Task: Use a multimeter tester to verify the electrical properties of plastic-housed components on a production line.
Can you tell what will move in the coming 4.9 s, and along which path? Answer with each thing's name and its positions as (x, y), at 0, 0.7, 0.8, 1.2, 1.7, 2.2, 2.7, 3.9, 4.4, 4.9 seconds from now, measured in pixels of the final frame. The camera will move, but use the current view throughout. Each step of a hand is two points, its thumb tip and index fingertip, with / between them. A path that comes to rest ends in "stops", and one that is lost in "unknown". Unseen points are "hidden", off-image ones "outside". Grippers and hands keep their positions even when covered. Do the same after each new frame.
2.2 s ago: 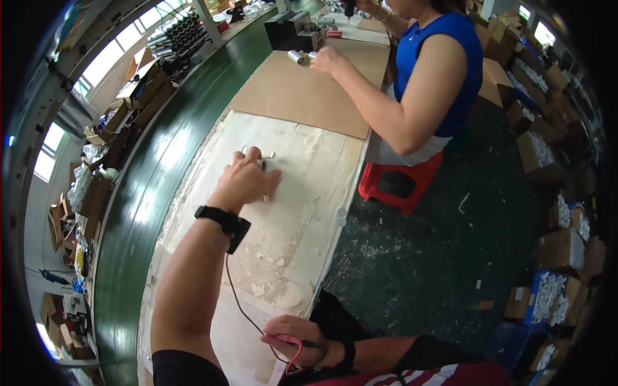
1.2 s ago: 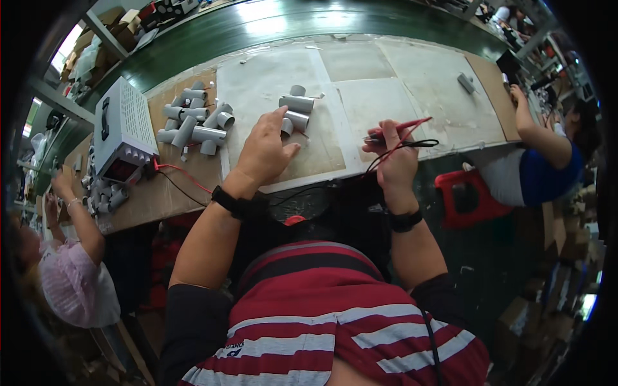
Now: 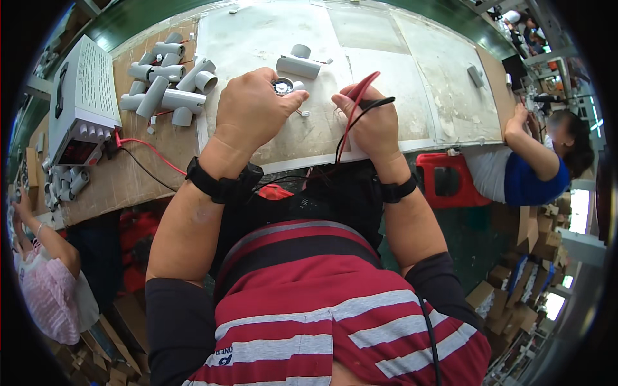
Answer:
red and black test probes: (361, 96) (362, 92) (364, 93) (346, 98) (341, 101) (340, 103) (337, 102) hidden (347, 102) (347, 102)
left hand: (301, 93)/(273, 92) (294, 104)/(283, 89) (293, 103)/(284, 89) (298, 111)/(287, 95) (301, 111)/(286, 93) unknown
right hand: (334, 96)/(341, 95) (336, 94)/(342, 94) (337, 93)/(342, 93) (322, 91)/(322, 94) (312, 98)/(314, 99) (311, 102)/(315, 102) (308, 101)/(312, 102) unknown

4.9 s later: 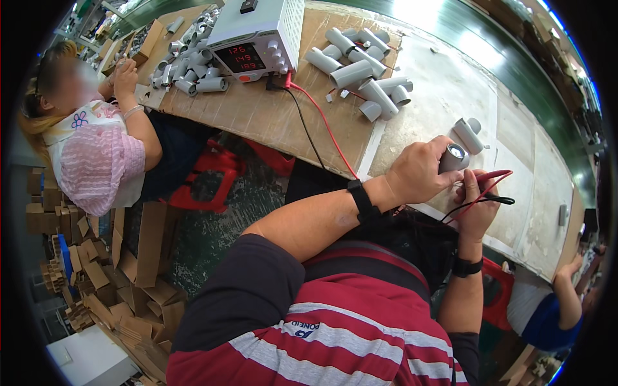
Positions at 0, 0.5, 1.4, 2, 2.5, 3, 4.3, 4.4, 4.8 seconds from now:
grey T-shaped plastic component: (453, 158) (459, 158) (421, 121) stops
grey T-shaped plastic component: (468, 135) (468, 135) (471, 131) (461, 157) (458, 162) (457, 163) (457, 171) stops
left hand: (458, 175)/(450, 147) (456, 181)/(457, 135) (467, 136)/(459, 104) (461, 173)/(461, 143) (460, 181)/(458, 147) (460, 182)/(456, 148) (445, 174)/(449, 142) stops

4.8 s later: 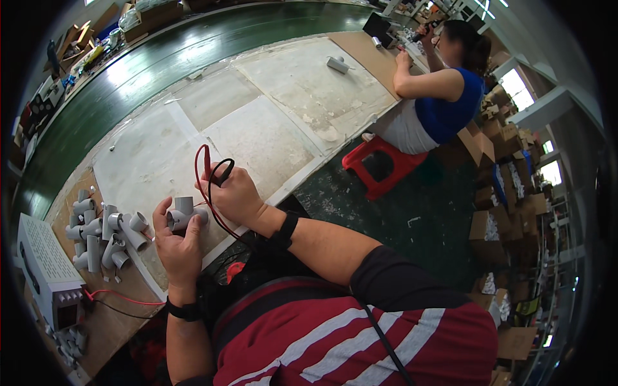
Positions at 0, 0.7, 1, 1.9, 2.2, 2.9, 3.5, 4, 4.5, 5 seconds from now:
red and black test probes: (216, 178) (211, 179) (226, 171) (244, 168) (235, 171) (235, 171) (230, 176) (225, 184) (254, 171) (323, 143)
grey T-shaped plastic component: (185, 214) (181, 217) (185, 214) (114, 180) (106, 189) stops
left hand: (194, 217)/(172, 199) (193, 219)/(171, 203) (202, 213)/(178, 198) (110, 183)/(104, 171) (106, 198)/(90, 183) (172, 220)/(126, 197) (174, 218)/(139, 191) (136, 202)/(118, 186) (138, 190)/(116, 162) (319, 83)/(325, 62)
right hand: (200, 183)/(207, 186) (196, 184)/(200, 187) (205, 179)/(211, 181) (215, 172)/(216, 174) (214, 175)/(216, 175) (215, 175)/(217, 175) (208, 185)/(212, 184) (203, 191)/(209, 192) (231, 174)/(231, 177) (305, 136)/(303, 139)

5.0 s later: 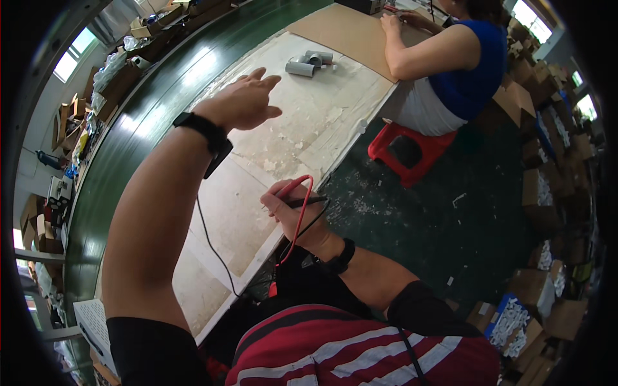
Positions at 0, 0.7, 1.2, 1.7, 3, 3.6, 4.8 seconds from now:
red and black test probes: (293, 196) (297, 206) (284, 197) (247, 204) (219, 274) (223, 279) (225, 245)
grey T-shaped plastic component: (300, 68) (316, 76) (261, 115) (173, 273) (174, 315) (174, 315) (182, 290)
grey T-shaped plastic component: (320, 59) (323, 67) (262, 101) (171, 256) (172, 272) stops
left hand: (276, 112)/(278, 78) (317, 84)/(325, 69) (261, 130)/(264, 111) (181, 283)/(177, 263) (213, 292)/(216, 292) (221, 298)/(224, 298) (194, 290)/(171, 279)
right hand: (267, 197)/(268, 198) (269, 202)/(272, 203) (262, 195)/(265, 197) (226, 215)/(231, 216) (203, 292)/(207, 288) (208, 293)/(214, 292) (214, 251)/(217, 246)

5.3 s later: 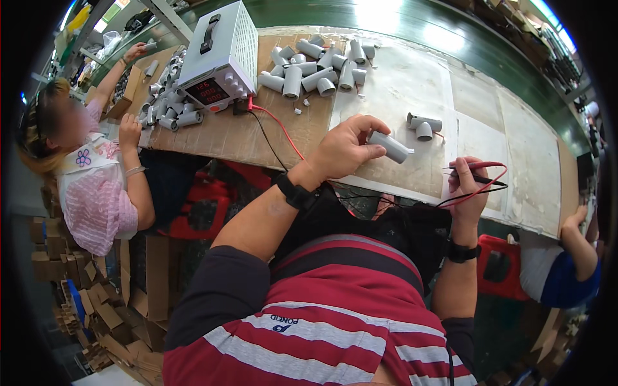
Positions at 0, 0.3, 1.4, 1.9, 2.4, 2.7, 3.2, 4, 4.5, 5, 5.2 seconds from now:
left hand: (385, 156)/(388, 137) (378, 156)/(383, 139) (235, 77)/(233, 84) (235, 77)/(235, 84) (235, 76)/(234, 84) (235, 76)/(234, 84) (235, 76)/(234, 84) (236, 76)/(235, 84) (234, 76)/(231, 84) (362, 149)/(374, 118) (356, 152)/(373, 116)

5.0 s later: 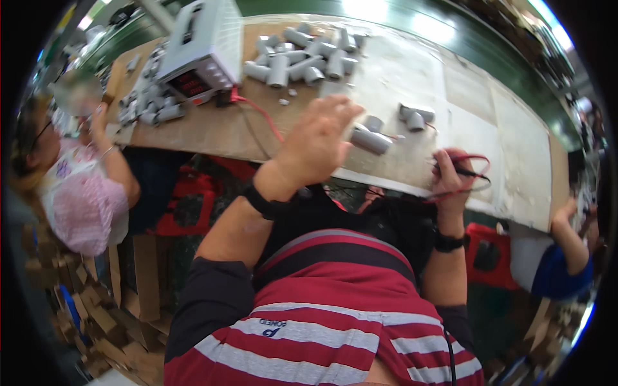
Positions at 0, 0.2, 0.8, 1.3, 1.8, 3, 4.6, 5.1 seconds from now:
red and black test probes: (456, 166) (453, 161) (444, 152) (426, 133) (424, 134) (430, 141) stops
grey T-shaped plastic component: (370, 137) (370, 137) (378, 143) (379, 144) (379, 144) (391, 146) stops
left hand: (348, 140)/(361, 108) (342, 144)/(359, 106) (369, 153)/(392, 135) (370, 154)/(392, 137) (370, 155)/(392, 138) (379, 153)/(391, 140) stops
right hand: (442, 151)/(441, 152) (439, 146)/(437, 148) (427, 144)/(426, 147) (409, 121)/(409, 125) (406, 123)/(408, 127) (412, 127)/(416, 131) stops

